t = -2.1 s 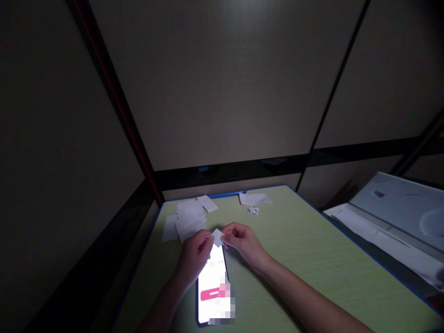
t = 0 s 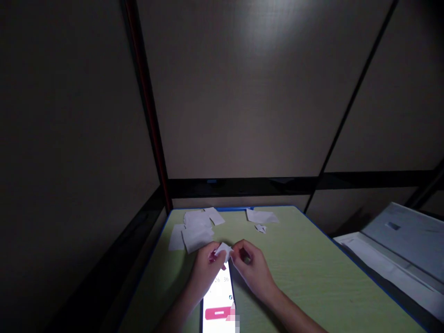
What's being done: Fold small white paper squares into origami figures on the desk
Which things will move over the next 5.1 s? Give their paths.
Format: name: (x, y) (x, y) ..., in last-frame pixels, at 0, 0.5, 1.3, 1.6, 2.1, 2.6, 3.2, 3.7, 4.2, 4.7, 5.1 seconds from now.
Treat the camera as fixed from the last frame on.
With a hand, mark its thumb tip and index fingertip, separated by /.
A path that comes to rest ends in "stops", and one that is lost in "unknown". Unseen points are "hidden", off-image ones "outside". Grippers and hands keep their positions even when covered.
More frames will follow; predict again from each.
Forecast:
small folded white paper: (224, 250) (225, 251) (223, 253) (223, 252) (226, 254) (228, 255) (229, 258) (229, 260) (228, 250) (233, 247) (234, 256)
right hand: (233, 253)/(234, 257) (234, 256)/(235, 260) (234, 256)/(231, 259) (233, 258)/(229, 257) (234, 257)/(228, 255) (232, 250)/(234, 255) (231, 253)/(234, 259) (230, 253)/(236, 261) (233, 248)/(231, 244) (238, 243)/(237, 249) (235, 249)/(234, 253)

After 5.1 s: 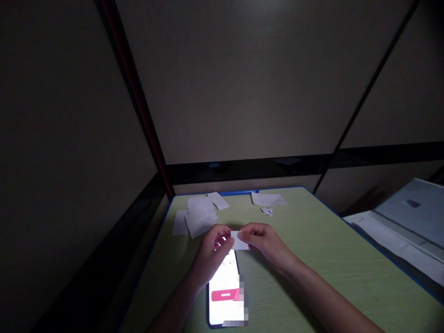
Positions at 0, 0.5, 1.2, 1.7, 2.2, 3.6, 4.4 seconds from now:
small folded white paper: (239, 240) (232, 229) (235, 229) (236, 229) (233, 231) (235, 234) (234, 235)
left hand: (232, 239)/(232, 239) (231, 233)/(230, 238) (232, 235)/(235, 237) (231, 233)/(231, 231) (227, 230)/(228, 233) (233, 234)/(233, 235) (232, 235)/(232, 243)
right hand: (239, 234)/(238, 238) (238, 244)/(233, 238) (239, 236)/(240, 227) (237, 235)/(237, 235) (236, 238)/(241, 239) (237, 233)/(239, 241) (237, 237)/(243, 245)

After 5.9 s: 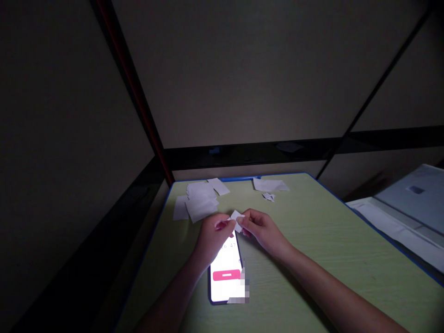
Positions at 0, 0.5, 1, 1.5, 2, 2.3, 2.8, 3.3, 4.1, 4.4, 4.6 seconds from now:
right hand: (239, 219)/(245, 228) (240, 219)/(241, 230) (239, 219)/(243, 229) (239, 220)/(246, 228) (239, 220)/(245, 229) (239, 220)/(246, 229) (242, 219)/(242, 225) (238, 225)/(242, 234) (237, 228)/(246, 235) (242, 221)/(242, 223) (243, 220)/(241, 221)

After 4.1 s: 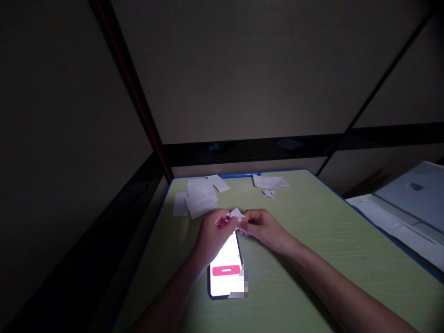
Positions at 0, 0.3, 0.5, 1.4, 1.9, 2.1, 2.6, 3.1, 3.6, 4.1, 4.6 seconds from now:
left hand: (235, 219)/(234, 227) (235, 217)/(233, 228) (236, 219)/(235, 229) (234, 218)/(233, 227) (231, 215)/(231, 222) (232, 215)/(231, 223) (232, 216)/(232, 224) (230, 214)/(229, 223) (232, 217)/(232, 226) (232, 217)/(233, 217) (233, 218)/(233, 224)
right hand: (236, 225)/(245, 231) (241, 218)/(241, 219) (242, 217)/(240, 218) (241, 214)/(244, 220) (238, 218)/(243, 227) (238, 221)/(245, 229) (238, 221)/(245, 229) (238, 218)/(237, 219) (238, 219)/(244, 224) stops

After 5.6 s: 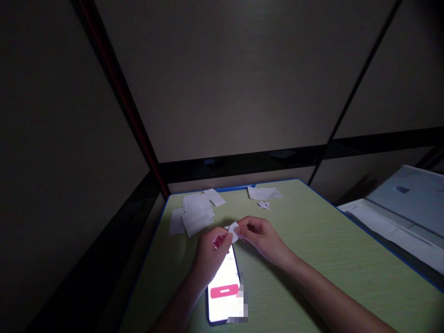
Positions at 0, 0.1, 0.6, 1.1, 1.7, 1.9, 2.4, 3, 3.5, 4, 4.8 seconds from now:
left hand: (232, 235)/(231, 244) (232, 235)/(232, 241) (229, 232)/(230, 236) (228, 232)/(230, 238) (231, 233)/(232, 237) (228, 231)/(228, 235) (230, 232)/(231, 237) (228, 231)/(230, 239) (233, 234)/(233, 231) (227, 236)/(227, 241) (231, 236)/(234, 244)

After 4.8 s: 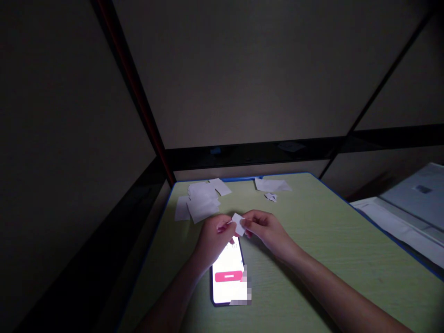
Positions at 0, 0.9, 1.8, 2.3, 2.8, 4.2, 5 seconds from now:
left hand: (237, 225)/(239, 233) (234, 220)/(233, 226) (228, 217)/(221, 220) (228, 218)/(221, 226) (229, 218)/(224, 223) (229, 220)/(220, 230) (227, 220)/(224, 224)

